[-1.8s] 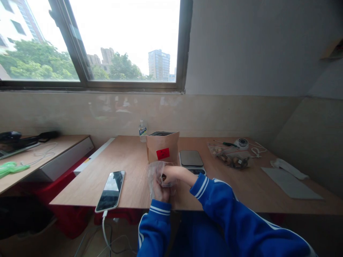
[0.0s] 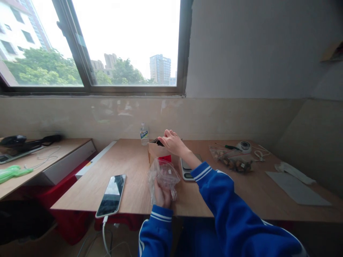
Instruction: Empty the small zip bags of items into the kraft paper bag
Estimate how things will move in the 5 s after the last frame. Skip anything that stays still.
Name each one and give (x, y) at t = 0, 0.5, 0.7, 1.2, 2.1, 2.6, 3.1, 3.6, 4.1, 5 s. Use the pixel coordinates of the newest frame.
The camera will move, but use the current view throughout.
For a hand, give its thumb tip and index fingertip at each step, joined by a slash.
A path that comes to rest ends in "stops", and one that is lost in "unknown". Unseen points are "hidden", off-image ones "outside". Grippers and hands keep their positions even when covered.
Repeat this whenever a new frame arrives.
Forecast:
clear zip bag: (165, 177) (164, 177) (165, 175) (183, 179) (163, 182) stops
clear zip bag: hidden hidden hidden hidden (237, 163) (211, 199) (183, 181) (184, 183) (208, 195) (168, 167)
left hand: (158, 177)/(162, 169) (158, 176)/(162, 169) (161, 173)/(167, 167) (170, 168)/(172, 167) (172, 187)/(168, 177) (194, 190)/(193, 187) (192, 185)/(190, 188) (192, 187)/(193, 193) (190, 188)/(189, 199) (159, 168)/(165, 163)
right hand: (159, 138)/(161, 143) (173, 138)/(169, 142) (167, 173)/(171, 159) (187, 175)/(186, 180) (251, 170)/(250, 165) (225, 180)/(221, 183) (194, 185)/(192, 186) (194, 188)/(189, 192) (227, 182)/(224, 186) (219, 182)/(210, 182)

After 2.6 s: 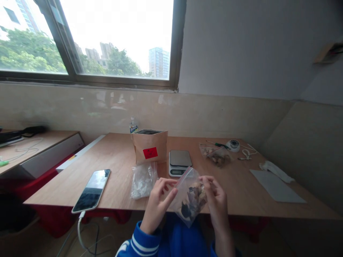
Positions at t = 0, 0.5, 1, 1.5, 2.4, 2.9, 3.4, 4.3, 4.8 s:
clear zip bag: (189, 197) (163, 179) (164, 180) (188, 192) (152, 164) (149, 169) (145, 174) (150, 174) (150, 177)
left hand: (173, 187)/(174, 184) (171, 182)/(170, 186) (171, 185)/(172, 191) (170, 186)/(168, 196) (143, 164)/(149, 159) unknown
right hand: (204, 178)/(201, 180) (174, 182)/(173, 184) (173, 186)/(169, 189) (207, 180)/(205, 183) (199, 180)/(192, 180) (143, 174)/(136, 175) (144, 177)/(141, 174) (150, 133)/(146, 127) (144, 173)/(142, 176)

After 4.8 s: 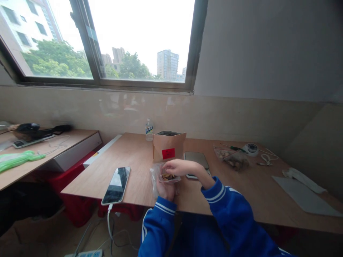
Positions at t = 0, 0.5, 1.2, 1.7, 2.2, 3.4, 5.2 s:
handful of dried herb pieces: hidden (169, 174) (174, 126) hidden hidden hidden hidden
handful of dried herb pieces: hidden hidden hidden hidden (169, 174) (177, 124) hidden
right hand: (166, 172)/(163, 174) (169, 179)/(166, 175) (172, 129)/(168, 127) (173, 160)/(167, 164) (171, 182)/(166, 177) (175, 123)/(178, 121) unknown

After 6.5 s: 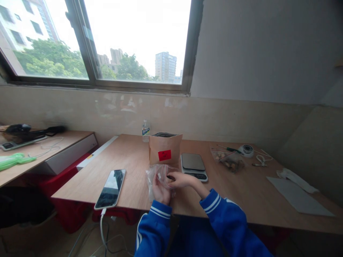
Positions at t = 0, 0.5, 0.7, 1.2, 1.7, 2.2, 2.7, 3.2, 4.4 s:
clear zip bag: (164, 176) (164, 176) (164, 176) (168, 177) (168, 179) (168, 178) (171, 173) (178, 186) (162, 180)
clear zip bag: (233, 161) (233, 161) (233, 161) (233, 161) (233, 161) (233, 161) (233, 161) (233, 161) (240, 171)
handful of dried herb pieces: (170, 178) (172, 178) (173, 177) (171, 155) (166, 129) hidden hidden hidden hidden
right hand: (168, 187)/(165, 183) (169, 187)/(168, 185) (169, 187)/(171, 185) (169, 156)/(168, 156) (160, 131)/(159, 126) (173, 154)/(174, 143) (174, 179)/(183, 164) (190, 170)/(186, 175) (245, 180)/(244, 176)

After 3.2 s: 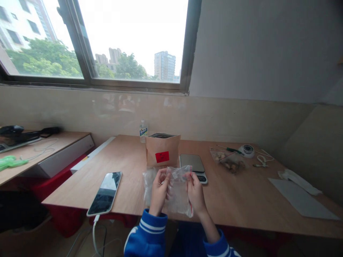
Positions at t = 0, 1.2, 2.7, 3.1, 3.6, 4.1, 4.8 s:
clear zip bag: (176, 190) (159, 184) (159, 184) (159, 184) (159, 184) (159, 184) hidden
clear zip bag: (233, 163) (242, 174) (196, 186) (200, 199) (207, 204) (197, 190) (162, 176)
left hand: (172, 174)/(171, 173) (168, 181)/(168, 176) (201, 201)/(199, 203) (198, 197)/(199, 205) (189, 193)/(186, 205) unknown
right hand: (188, 174)/(184, 178) (247, 183)/(245, 179) (199, 196)/(196, 195) (201, 195)/(197, 194) (219, 190)/(217, 193) (211, 181)/(206, 180) (163, 166)/(158, 166)

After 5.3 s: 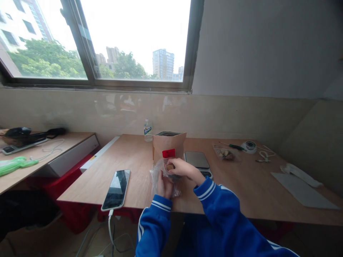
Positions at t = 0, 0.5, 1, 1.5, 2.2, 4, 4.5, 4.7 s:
handful of dried herb pieces: (170, 167) (173, 162) (177, 125) (173, 127) hidden hidden hidden hidden
right hand: (170, 172)/(167, 170) (176, 164)/(172, 158) (179, 130)/(180, 124) (171, 130)/(173, 123) (171, 178)/(168, 175) unknown

